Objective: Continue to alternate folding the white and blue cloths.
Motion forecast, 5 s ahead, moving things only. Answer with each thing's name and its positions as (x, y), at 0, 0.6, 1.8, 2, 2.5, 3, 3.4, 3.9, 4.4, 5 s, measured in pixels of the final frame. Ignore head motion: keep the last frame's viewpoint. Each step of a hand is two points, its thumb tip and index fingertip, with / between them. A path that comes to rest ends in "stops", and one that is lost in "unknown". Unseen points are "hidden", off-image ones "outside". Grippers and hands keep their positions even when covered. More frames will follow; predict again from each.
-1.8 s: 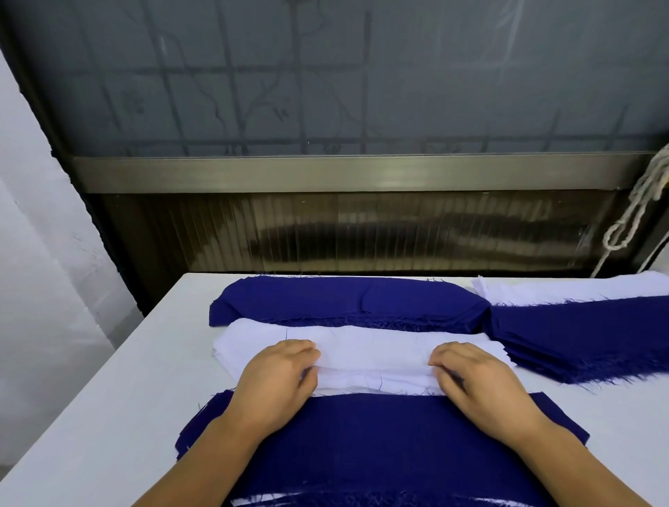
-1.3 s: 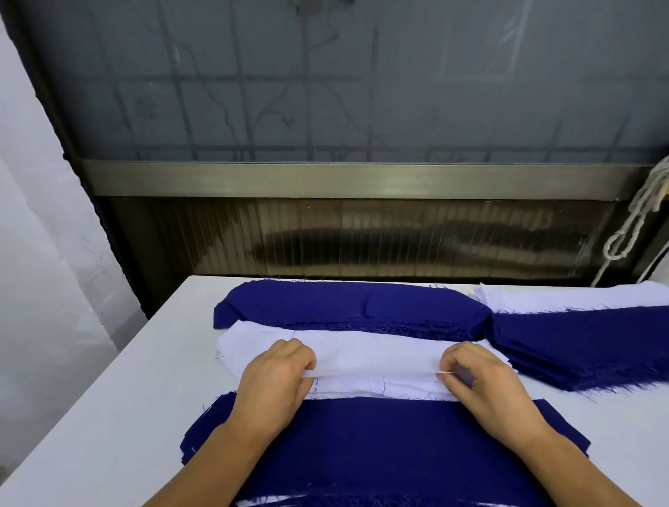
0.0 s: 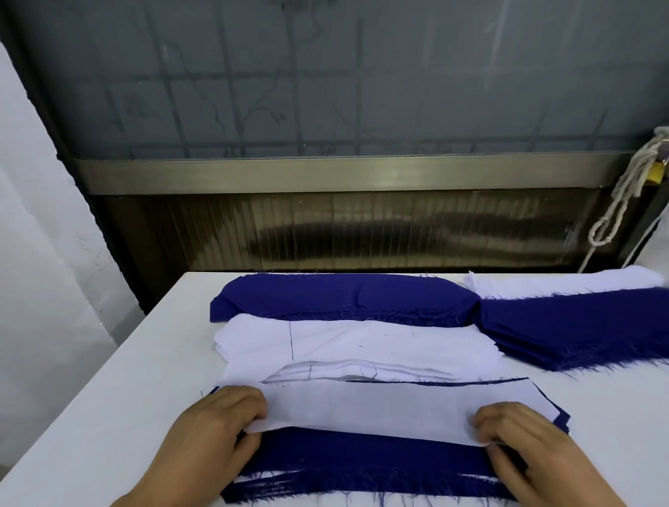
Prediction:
white cloth piece: (358, 343) (358, 343) (358, 343) (358, 343) (359, 340) (359, 339) (365, 337) (381, 406) (382, 416) (379, 421)
left hand: (256, 428)/(264, 428) (259, 459)/(247, 454) (308, 345)/(298, 349) (296, 335)/(279, 330) (295, 376)/(300, 368) (293, 373)/(297, 365) (276, 346)/(286, 343) (282, 414)/(291, 423) (285, 433)/(296, 447) (334, 397)/(323, 403)
right hand: (494, 436)/(479, 443) (490, 448)/(485, 453) (412, 357)/(412, 352) (410, 366)/(408, 352) (421, 356)/(415, 361) (432, 354)/(425, 357) (457, 344)/(447, 341) (484, 415)/(473, 428) (497, 442)/(490, 449) (419, 401)/(423, 409)

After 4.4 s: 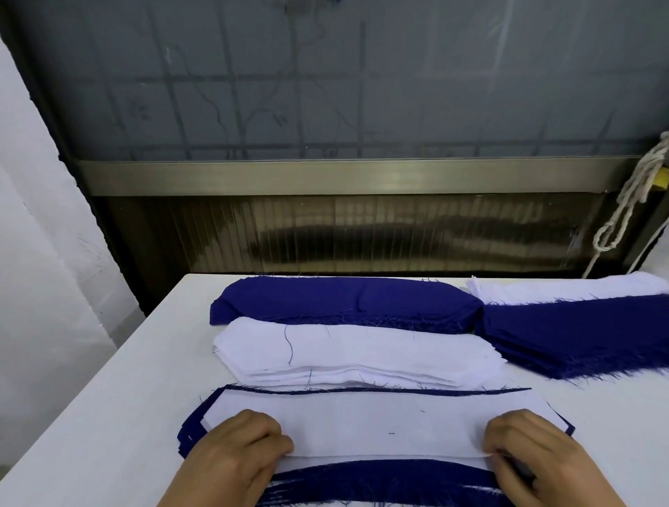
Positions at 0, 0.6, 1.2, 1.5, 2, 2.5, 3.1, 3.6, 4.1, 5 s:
blue cloth piece: (347, 298) (347, 298) (347, 298) (347, 298) (347, 297) (348, 298) (361, 369) (372, 380) (379, 421) (374, 429)
left hand: (283, 441)/(295, 455) (334, 404)/(323, 410) (296, 339)/(301, 327) (299, 312)/(301, 288) (275, 350)/(287, 338) (287, 332)/(298, 316) (275, 380)/(281, 386) (264, 398)/(272, 393) (269, 437)/(274, 429) (270, 443)/(263, 457)
right hand: (500, 453)/(493, 460) (420, 408)/(425, 417) (425, 333)/(423, 322) (416, 318)/(413, 295) (422, 313)/(417, 318) (422, 320)/(417, 318) (466, 405)/(446, 386) (488, 398)/(475, 391) (495, 442)/(491, 443) (463, 441)/(486, 455)

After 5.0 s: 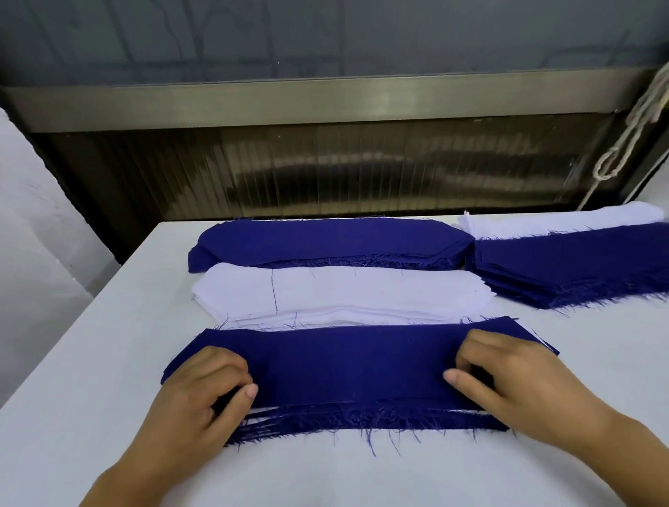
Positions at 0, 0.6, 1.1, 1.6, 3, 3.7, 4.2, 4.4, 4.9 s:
blue cloth piece: (332, 239) (332, 239) (332, 239) (335, 238) (353, 321) (360, 353) (358, 358) (360, 361) (350, 359)
left hand: (254, 383)/(249, 396) (262, 354)/(246, 378) (269, 260)/(268, 234) (268, 258)/(271, 249) (246, 345)/(261, 344) (242, 405)/(260, 384) (240, 397)/(255, 379) (239, 394)/(251, 377) (238, 389)/(248, 381)
right hand: (451, 371)/(473, 382) (455, 349)/(489, 363) (412, 249)/(406, 228) (413, 247)/(404, 244) (454, 341)/(441, 338) (475, 375)/(465, 374) (493, 370)/(474, 363) (502, 376)/(481, 375) (515, 375)/(495, 353)

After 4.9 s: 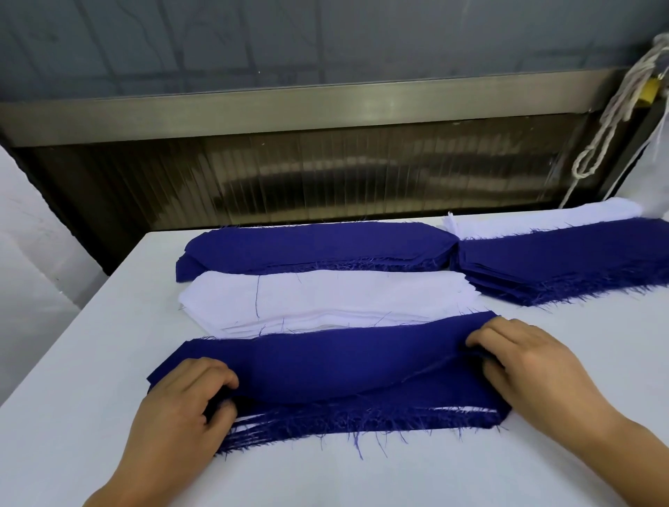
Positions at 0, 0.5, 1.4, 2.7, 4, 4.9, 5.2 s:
blue cloth piece: (337, 363) (334, 346) (341, 368) (349, 403) stops
white cloth piece: (329, 292) (329, 292) (329, 292) (329, 292) (334, 301) (348, 360) (348, 361)
left hand: (224, 397)/(234, 388) (226, 393)/(235, 389) (221, 399)/(231, 395) (254, 318)/(262, 292) (226, 284)/(233, 281) (223, 390)/(231, 389) (223, 389)/(227, 399)
right hand: (499, 371)/(479, 351) (516, 348)/(490, 321) (541, 359)/(503, 346) (408, 304)/(401, 301) (435, 281)/(432, 286) (463, 372)/(453, 378) (466, 372)/(454, 377)

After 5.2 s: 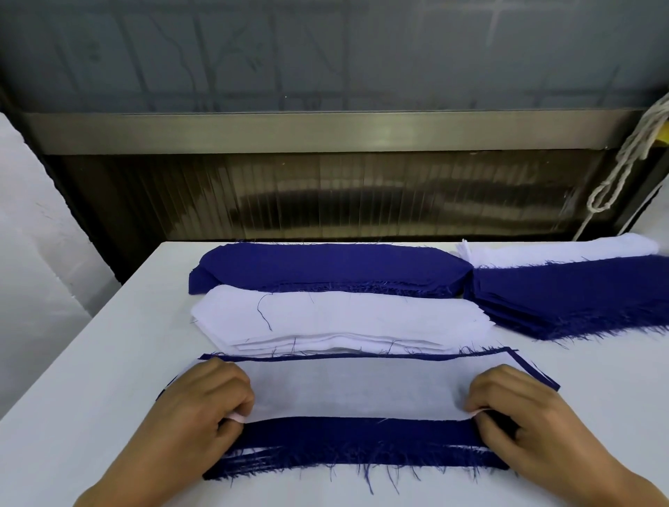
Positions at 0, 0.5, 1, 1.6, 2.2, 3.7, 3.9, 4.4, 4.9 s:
white cloth piece: (343, 314) (343, 314) (343, 314) (343, 314) (343, 308) (345, 305) (348, 322) (349, 325) (355, 389)
left hand: (234, 409)/(237, 421) (268, 413)/(252, 422) (255, 346)/(237, 362) (286, 330)/(283, 316) (269, 328)/(278, 327) (251, 311)/(259, 306) (240, 317)/(250, 319) (227, 311)/(231, 314) (237, 409)/(242, 414)
right hand: (483, 408)/(471, 413) (457, 404)/(463, 414) (463, 353)/(482, 367) (417, 341)/(410, 315) (425, 326)/(418, 328) (437, 307)/(432, 307) (452, 318)/(448, 319) (472, 318)/(467, 317) (470, 404)/(462, 402)

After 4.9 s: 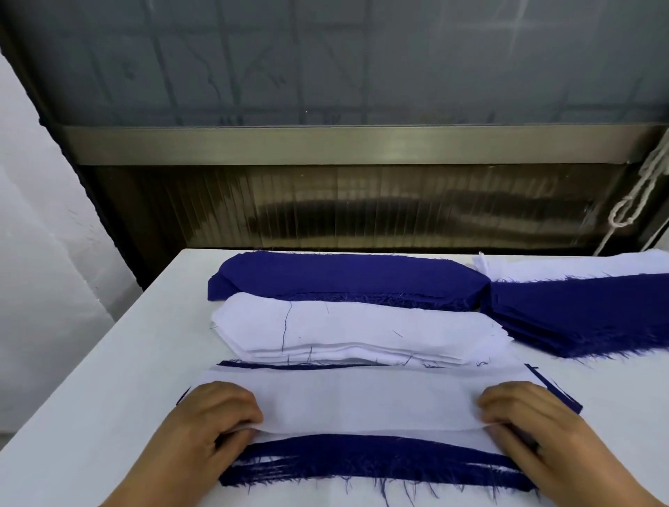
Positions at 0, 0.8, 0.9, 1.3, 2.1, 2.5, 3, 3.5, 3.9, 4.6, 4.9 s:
left hand: (258, 416)/(260, 421) (264, 425)/(259, 434) (265, 427)/(260, 431) (236, 417)/(235, 421) (299, 289)/(303, 267) (302, 292)/(303, 277) (292, 297)/(297, 302) (298, 292)/(305, 280) (294, 293)/(298, 299) (302, 291)/(308, 289) (295, 292)/(299, 295)
right hand: (489, 421)/(481, 418) (478, 425)/(481, 437) (482, 430)/(487, 440) (498, 427)/(509, 429) (430, 293)/(424, 276) (435, 288)/(429, 288) (433, 289)/(427, 286) (433, 288)/(430, 293) (434, 287)/(428, 283) stops

